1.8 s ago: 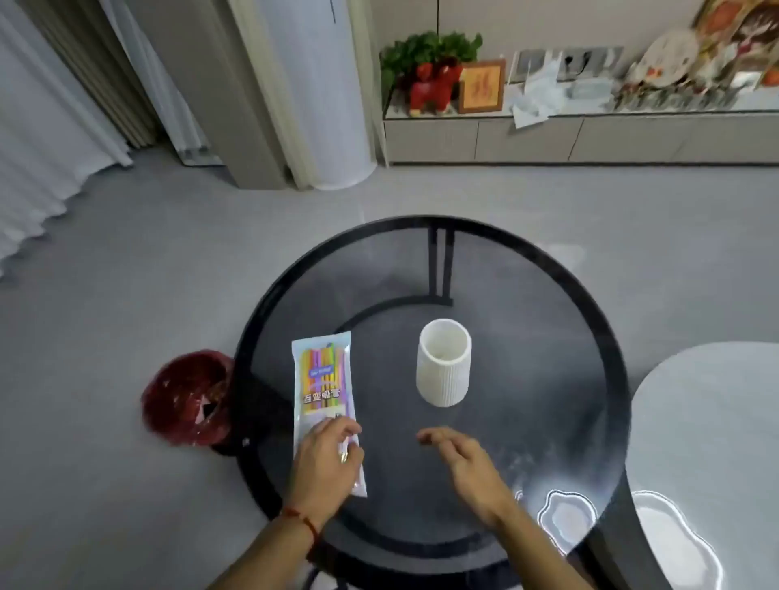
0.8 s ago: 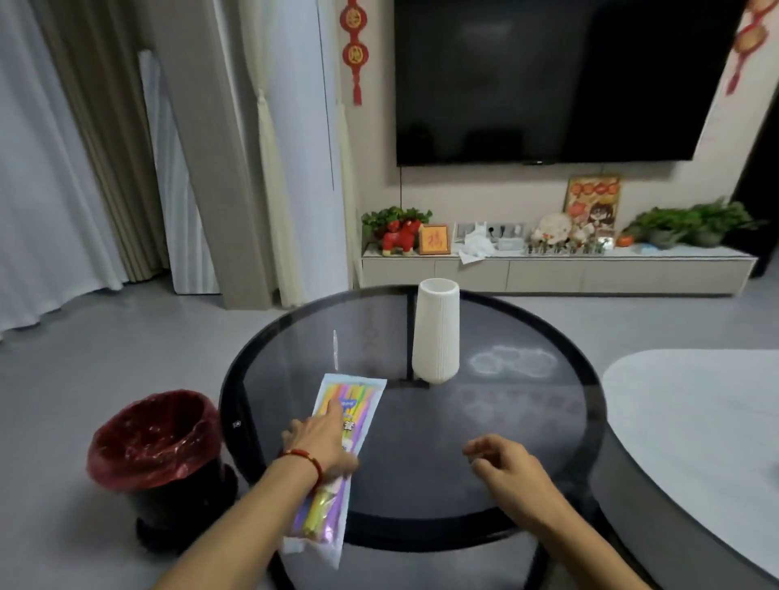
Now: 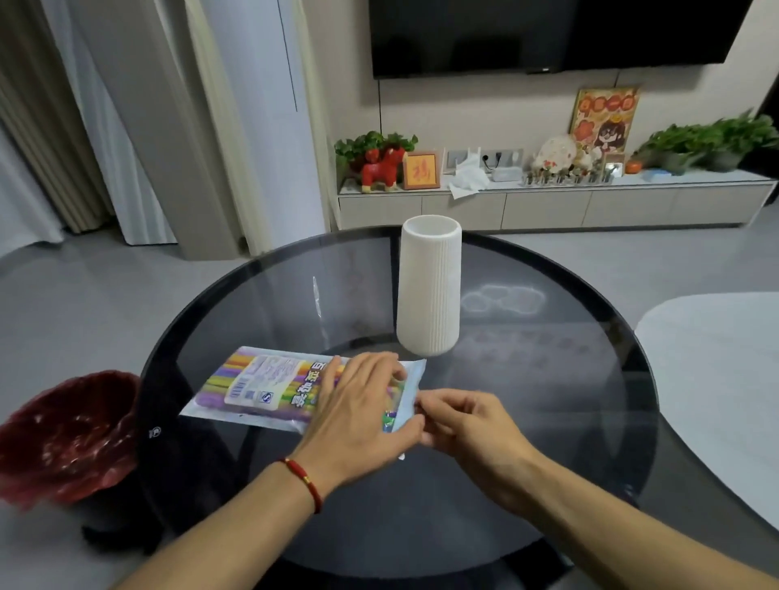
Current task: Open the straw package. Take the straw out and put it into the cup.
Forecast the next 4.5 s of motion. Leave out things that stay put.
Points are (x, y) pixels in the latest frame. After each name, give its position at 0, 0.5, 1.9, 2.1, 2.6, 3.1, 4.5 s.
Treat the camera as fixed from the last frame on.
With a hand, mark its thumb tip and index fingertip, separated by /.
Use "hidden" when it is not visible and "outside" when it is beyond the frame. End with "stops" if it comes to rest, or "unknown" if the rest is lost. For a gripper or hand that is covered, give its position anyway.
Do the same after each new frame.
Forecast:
plastic straw package: (307, 395) (319, 399) (311, 405) (309, 406) (287, 409) (270, 419) (252, 447)
bunch of straws (orange, green, purple): hidden hidden hidden hidden (381, 404) (405, 395) (529, 326)
left hand: (420, 418)/(405, 379) (420, 406)/(403, 412) (415, 459)/(401, 404) (385, 469)/(414, 357) (377, 442)/(392, 365) (403, 454)/(395, 368) (408, 429)/(407, 397)
right hand: (417, 396)/(397, 409) (419, 408)/(407, 414) (395, 436)/(394, 396) (394, 436)/(393, 398) (446, 400)/(439, 394) (470, 378)/(471, 380) (491, 346)/(500, 372)

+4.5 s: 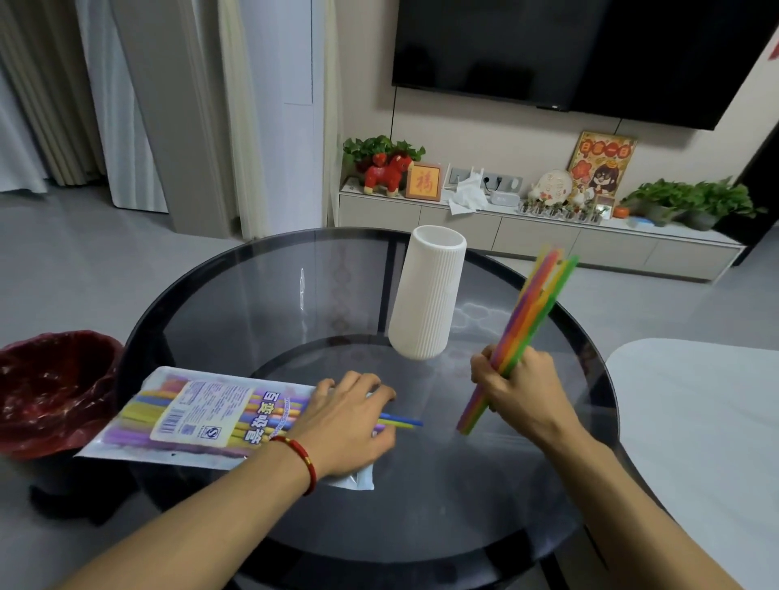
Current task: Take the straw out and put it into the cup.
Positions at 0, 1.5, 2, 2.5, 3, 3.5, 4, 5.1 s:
plastic straw package: (237, 422) (243, 425) (250, 416) (257, 416) (260, 417) (210, 426) stops
bunch of straws (orange, green, purple): (516, 342) (450, 245) stops
bunch of straws (purple, red, yellow): hidden hidden (363, 419) (362, 412) (367, 409) (402, 400) (403, 381) (495, 337)
left hand: (391, 423)/(392, 394) (406, 436)/(392, 366) (364, 470)/(388, 361) (373, 463)/(394, 360) (382, 463)/(394, 361) (375, 430)/(370, 394) (368, 398)/(355, 400) (373, 420)/(366, 405)
right hand: (478, 356)/(484, 381) (477, 253)/(511, 221) (401, 430)/(402, 420) (381, 417)/(372, 410) (403, 410)/(399, 403) (479, 389)/(471, 387) (504, 360)/(465, 355) (477, 353)/(487, 377)

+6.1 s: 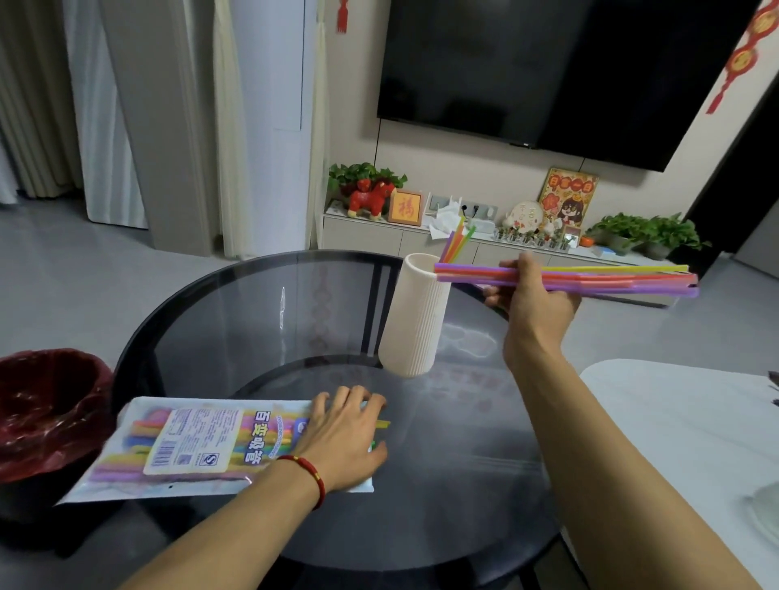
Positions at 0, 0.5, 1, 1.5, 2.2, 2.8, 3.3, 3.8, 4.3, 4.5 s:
plastic straw package: (229, 446) (228, 445) (230, 443) (232, 438) (267, 431) (259, 433) (231, 445) (229, 447) (211, 457) (210, 454)
bunch of straws (purple, red, yellow): (562, 279) (478, 210) (425, 265) (427, 271) hidden hidden hidden hidden hidden hidden
bunch of straws (yellow, green, blue): hidden hidden hidden hidden hidden (358, 427) (376, 423) (413, 410) (510, 362) (526, 332)
left hand: (384, 436)/(382, 399) (382, 437)/(381, 400) (394, 441)/(382, 397) (355, 516)/(370, 392) (383, 482)/(393, 364) (382, 483)/(389, 380) (377, 444)/(375, 411) (388, 427)/(373, 423) (382, 439)/(368, 430) (384, 444)/(372, 436)
right hand: (521, 255)/(513, 267) (436, 234)/(444, 252) (431, 249)/(445, 213) (474, 274)/(472, 250) (365, 449)/(363, 425) (406, 419)/(405, 401) (453, 403)/(449, 404) (425, 389)/(408, 395) (495, 344)/(486, 360) (500, 316)/(499, 334)

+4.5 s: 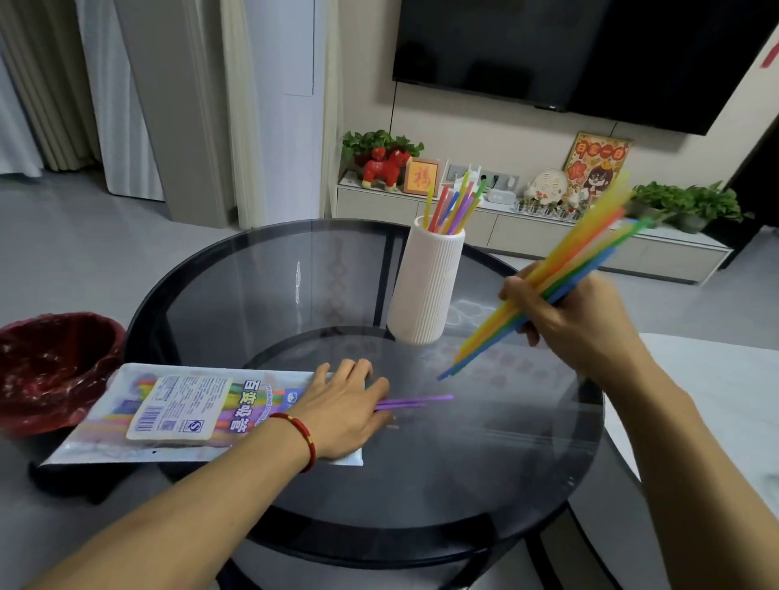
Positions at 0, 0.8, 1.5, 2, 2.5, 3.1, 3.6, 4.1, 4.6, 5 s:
plastic straw package: (217, 412) (214, 413) (215, 418) (220, 417) (219, 416) (230, 405) (249, 393) (233, 393) (231, 397) (216, 404)
bunch of straws (yellow, green, blue): (539, 294) (537, 319) (573, 163) (440, 216) (437, 230) hidden hidden hidden hidden hidden
bunch of straws (purple, orange, teal): hidden hidden hidden hidden hidden (345, 408) (355, 399) (365, 388) (411, 378) (453, 359)
left hand: (389, 409)/(377, 402) (389, 406)/(379, 400) (389, 404)/(384, 385) (386, 404)/(382, 387) (388, 405)/(380, 391) (344, 460)/(371, 352) (351, 430)/(381, 343) (367, 432)/(373, 369) (393, 388)/(382, 386) (383, 390)/(370, 389)
right hand: (512, 278)/(510, 298) (491, 325)/(487, 340) (517, 176)/(508, 186) (443, 174)/(459, 185) (441, 177)/(455, 135) (392, 426)/(399, 392) (372, 414)/(376, 393) (436, 395)/(430, 393) (478, 370)/(455, 364) (442, 350)/(438, 356)

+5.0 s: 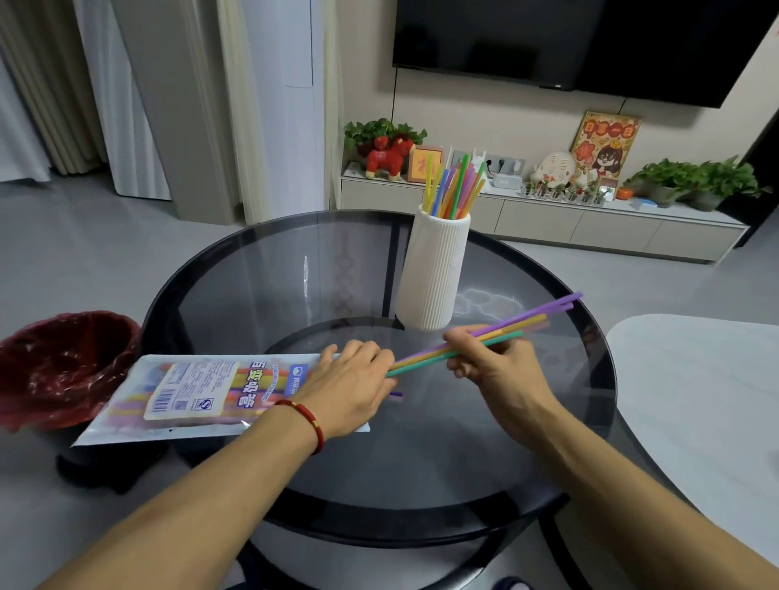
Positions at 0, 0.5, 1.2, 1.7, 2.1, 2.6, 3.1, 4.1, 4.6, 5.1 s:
plastic straw package: (231, 394) (230, 390) (231, 393) (232, 393) (234, 390) (232, 389) (232, 390) (261, 378) (249, 378) (244, 392)
bunch of straws (purple, orange, teal): (463, 344) (524, 289) (497, 310) (550, 288) (564, 143) (446, 211) (445, 217) hidden hidden hidden
bunch of straws (yellow, purple, coral): hidden hidden hidden hidden hidden hidden hidden (363, 390) (359, 383) (383, 391)
left hand: (393, 376)/(381, 376) (394, 391)/(390, 383) (396, 392)/(395, 377) (397, 391)/(395, 378) (394, 389)/(394, 377) (394, 388)/(397, 376) (393, 389)/(395, 379) (373, 430)/(384, 328) (364, 424)/(377, 333) (398, 413)/(392, 365)
right hand: (451, 335)/(447, 342) (483, 317)/(488, 326) (462, 329)/(475, 347) (477, 314)/(472, 333) (477, 171)/(467, 188) (454, 164)/(462, 180) (452, 177)/(468, 107) (386, 404)/(396, 384) (408, 389)/(407, 389) (398, 398)/(415, 384)

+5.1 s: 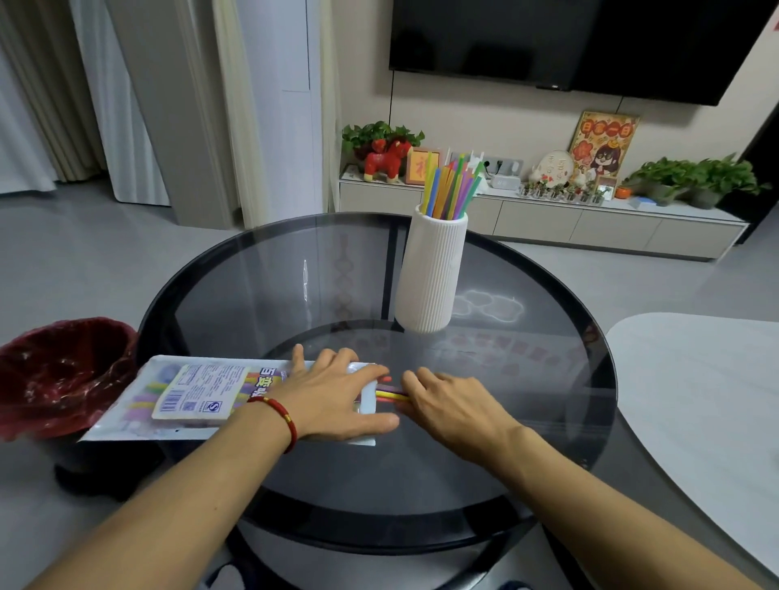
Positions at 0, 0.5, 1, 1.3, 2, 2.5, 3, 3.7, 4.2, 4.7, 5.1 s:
plastic straw package: (239, 398) (235, 390) (254, 400) (231, 408) (226, 405) (236, 407) stops
bunch of straws (yellow, purple, coral): (380, 394) (418, 387) (450, 362) (519, 319) (543, 230) (484, 277) (529, 291) (488, 317) (565, 274) (525, 114) (463, 174)
left hand: (395, 417)/(389, 368) (391, 392)/(379, 392) (410, 379)/(406, 368) (399, 398)/(387, 378) (395, 403)/(389, 370) (448, 370)/(438, 381) (403, 377)/(396, 359) (404, 379)/(397, 367) (399, 351)/(395, 362) (392, 349)/(390, 356) (389, 349)/(387, 356)
right hand: (395, 401)/(413, 387) (460, 389)/(480, 381) (416, 351)/(415, 387) (487, 320)/(469, 341) (499, 252)/(503, 280) (446, 305)/(456, 331) (474, 310)/(466, 329) (450, 342)/(459, 363) (471, 293)/(461, 310) (459, 173)/(454, 200) (445, 181)/(450, 191)

